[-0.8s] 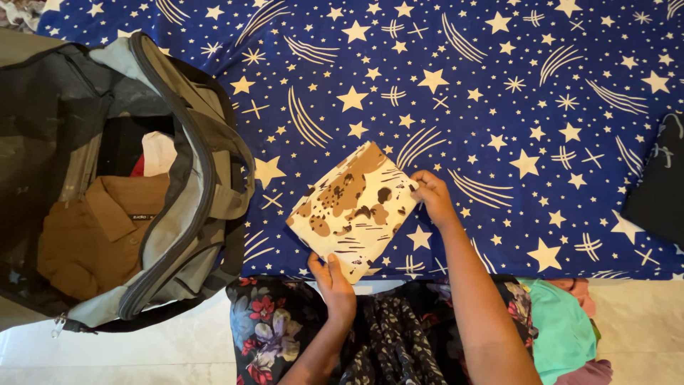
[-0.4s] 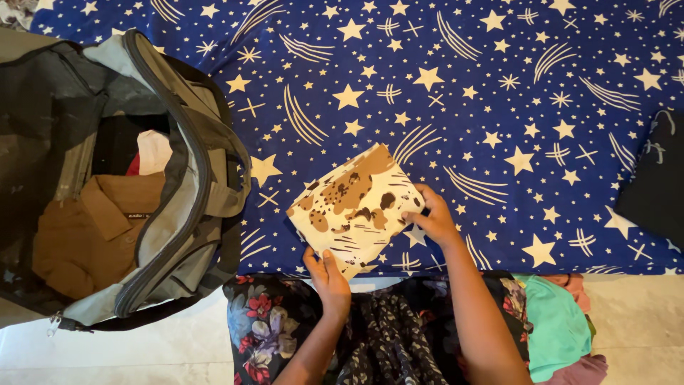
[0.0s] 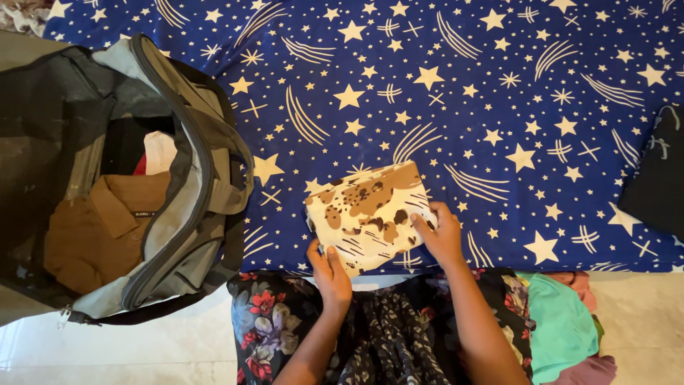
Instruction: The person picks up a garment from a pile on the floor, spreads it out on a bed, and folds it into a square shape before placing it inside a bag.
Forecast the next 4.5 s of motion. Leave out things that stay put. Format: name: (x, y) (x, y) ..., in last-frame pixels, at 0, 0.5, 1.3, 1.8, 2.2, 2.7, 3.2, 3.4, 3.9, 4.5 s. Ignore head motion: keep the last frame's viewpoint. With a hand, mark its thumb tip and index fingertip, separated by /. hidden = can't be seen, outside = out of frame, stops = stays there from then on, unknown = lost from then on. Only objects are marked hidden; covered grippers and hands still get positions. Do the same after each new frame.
left hand: (331, 250)/(321, 239) (332, 252)/(324, 243) (354, 252)/(349, 228) (357, 245)/(339, 213) (357, 244)/(336, 213) (359, 245)/(338, 212) (359, 251)/(336, 219) (359, 247)/(334, 216) (361, 246)/(336, 215) (353, 244)/(332, 219)
right hand: (413, 215)/(425, 208) (430, 230)/(434, 224) (367, 228)/(369, 201) (349, 198)/(356, 174) (362, 171)/(369, 150) (329, 228)/(332, 200) (310, 215)/(309, 192) (306, 207)/(307, 185) (327, 241)/(329, 210) (355, 221)/(359, 188)

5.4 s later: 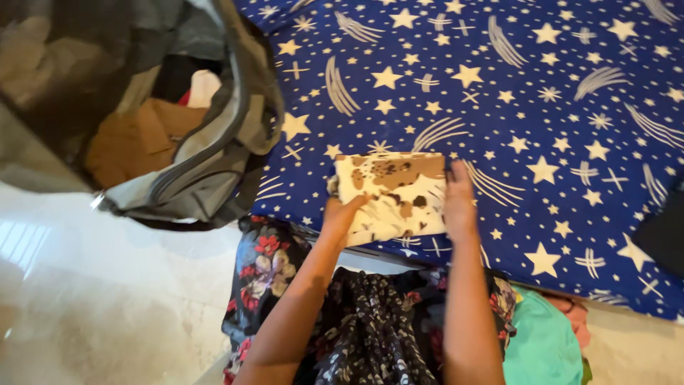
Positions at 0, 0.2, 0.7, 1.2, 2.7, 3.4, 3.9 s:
folded cream and brown patterned garment: (390, 197) (398, 195) (289, 70) (162, 38) (171, 52) (175, 52) (184, 43)
left hand: (368, 197)/(359, 192) (372, 196)/(370, 186) (276, 94)/(259, 58) (155, 24)/outside (217, 100)/(217, 74) (214, 92)/(216, 78) (238, 89)/(206, 56)
right hand: (450, 183)/(455, 160) (487, 196)/(475, 181) (471, 202)/(484, 186) (463, 204)/(479, 190) (453, 191)/(460, 188) stops

